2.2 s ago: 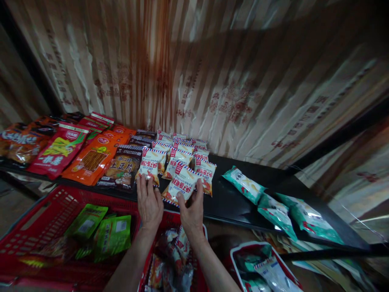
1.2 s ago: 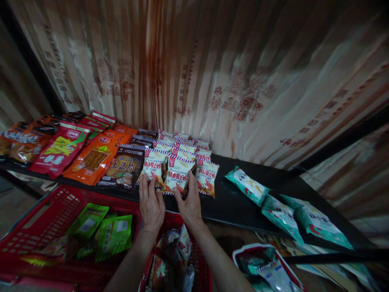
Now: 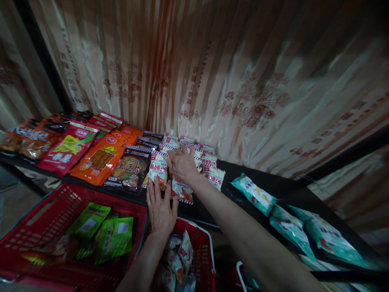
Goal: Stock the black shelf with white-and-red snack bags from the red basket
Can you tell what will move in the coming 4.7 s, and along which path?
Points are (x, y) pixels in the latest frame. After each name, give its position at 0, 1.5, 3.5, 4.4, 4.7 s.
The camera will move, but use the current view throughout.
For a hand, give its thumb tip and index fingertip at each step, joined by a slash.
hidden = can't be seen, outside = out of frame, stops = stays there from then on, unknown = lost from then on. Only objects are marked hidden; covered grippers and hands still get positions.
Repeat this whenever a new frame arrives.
white-and-red snack bag: hidden hidden (194, 265) (200, 287) (202, 276)
left hand: (174, 196)/(171, 181) (174, 196)/(169, 181) (180, 249)/(179, 252) (184, 270)/(182, 269) (184, 256)/(182, 257)
right hand: (166, 158)/(168, 155) (167, 146)/(175, 158) (217, 285)/(207, 269) (214, 275)/(207, 275) (213, 270)/(206, 280)

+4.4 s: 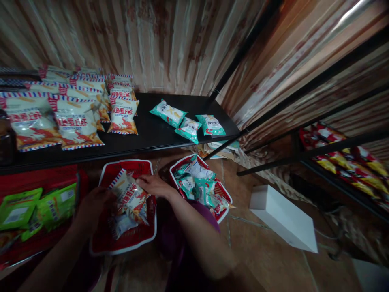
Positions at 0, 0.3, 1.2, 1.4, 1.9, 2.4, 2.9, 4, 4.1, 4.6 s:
white-and-red snack bag: (129, 192) (128, 186) (130, 189) (129, 190) (129, 190) (129, 185) (132, 190) (135, 186) (136, 186) (120, 179)
left hand: (112, 190)/(113, 191) (109, 182)/(110, 184) (111, 180)/(113, 184) (113, 180)/(114, 185) (112, 178)/(115, 184) (124, 195)/(128, 183) (127, 202)/(131, 186) (117, 200)/(124, 194) (117, 201)/(124, 194) (114, 194)/(116, 187)
right hand: (137, 181)/(137, 183) (132, 179)/(133, 186) (130, 181)/(132, 179) (131, 182)/(133, 179) (130, 180)/(131, 180) (131, 176)/(133, 175) (140, 168)/(143, 172) (147, 166)/(151, 167) (148, 164)/(151, 167) (136, 184)/(136, 186)

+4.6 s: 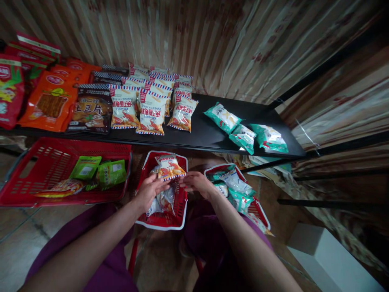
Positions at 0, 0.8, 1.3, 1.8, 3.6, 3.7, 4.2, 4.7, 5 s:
white-and-red snack bag: (170, 168) (168, 169) (165, 172) (168, 178) (169, 175) (170, 175) (163, 178) (163, 173) (165, 172)
left hand: (166, 179)/(166, 174) (159, 167)/(160, 170) (156, 165)/(155, 167) (158, 166)/(157, 166) (159, 169)/(156, 169) (160, 168)/(158, 170) (165, 170)/(162, 170) unknown
right hand: (181, 177)/(181, 178) (174, 178)/(178, 180) (173, 182)/(176, 183) (178, 187)/(181, 189) (182, 175)/(184, 178) (180, 177)/(182, 179) (165, 199)/(164, 201) (176, 178)/(178, 176) (173, 184)/(177, 182)

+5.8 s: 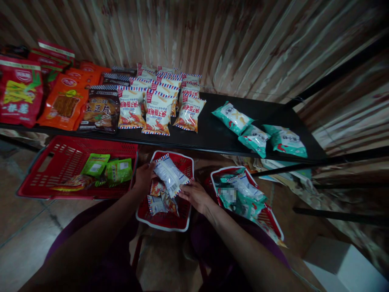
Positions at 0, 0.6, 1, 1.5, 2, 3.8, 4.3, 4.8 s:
white-and-red snack bag: (170, 174) (171, 173) (171, 175) (178, 186) (172, 176) (172, 175) (179, 175) (180, 177)
left hand: (158, 161)/(157, 166) (173, 175)/(170, 171) (170, 180)/(169, 172) (175, 190)/(178, 179) (170, 182)/(172, 175) (171, 175)/(171, 174) (171, 179)/(175, 176) (171, 174)/(171, 177)
right hand: (178, 187)/(182, 185) (179, 186)/(182, 183) (187, 176)/(188, 174) (192, 170)/(192, 173) (184, 175)/(186, 178) (176, 184)/(176, 174) (178, 180)/(175, 179) (183, 182)/(180, 180)

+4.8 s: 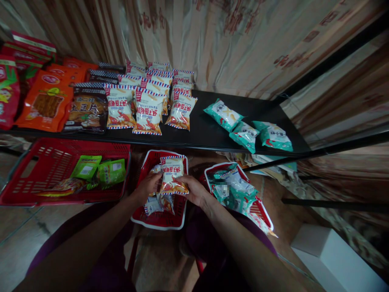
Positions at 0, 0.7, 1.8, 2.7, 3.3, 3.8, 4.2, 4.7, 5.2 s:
white-and-red snack bag: (173, 175) (174, 175) (197, 184) (185, 116) (183, 115) (183, 116) (183, 116) stops
left hand: (164, 173)/(165, 176) (170, 178)/(170, 179) (194, 198)/(185, 183) (179, 143)/(178, 124) (177, 143)/(179, 126) (178, 144)/(182, 125) (178, 144)/(183, 125) (179, 141)/(182, 121) (179, 142)/(182, 122)
right hand: (176, 181)/(173, 178) (178, 175)/(176, 177) (210, 201)/(198, 187) (188, 127)/(188, 120) (186, 124)/(193, 113) (188, 118)/(195, 108) (189, 117)/(195, 106) (190, 115)/(192, 112) (190, 114)/(191, 115)

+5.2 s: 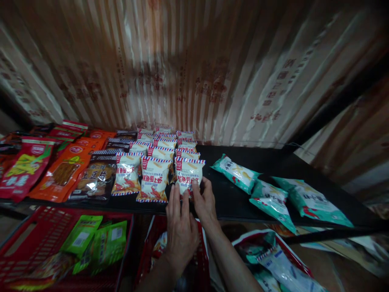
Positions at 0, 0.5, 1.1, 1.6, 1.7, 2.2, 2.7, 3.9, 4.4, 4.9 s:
left hand: (185, 214)/(187, 191) (186, 218)/(187, 193) (186, 216)/(189, 193) (186, 218)/(190, 197) (185, 220)/(190, 199) (186, 241)/(195, 222) (188, 223)/(194, 203) (191, 210)/(192, 191) (188, 211)/(193, 191) (193, 216)/(194, 196)
right hand: (194, 180)/(196, 177) (191, 182)/(199, 173) (194, 182)/(200, 171) (197, 182)/(203, 172) (199, 182)/(205, 173) (211, 191)/(212, 178) (215, 160)/(215, 152) unknown

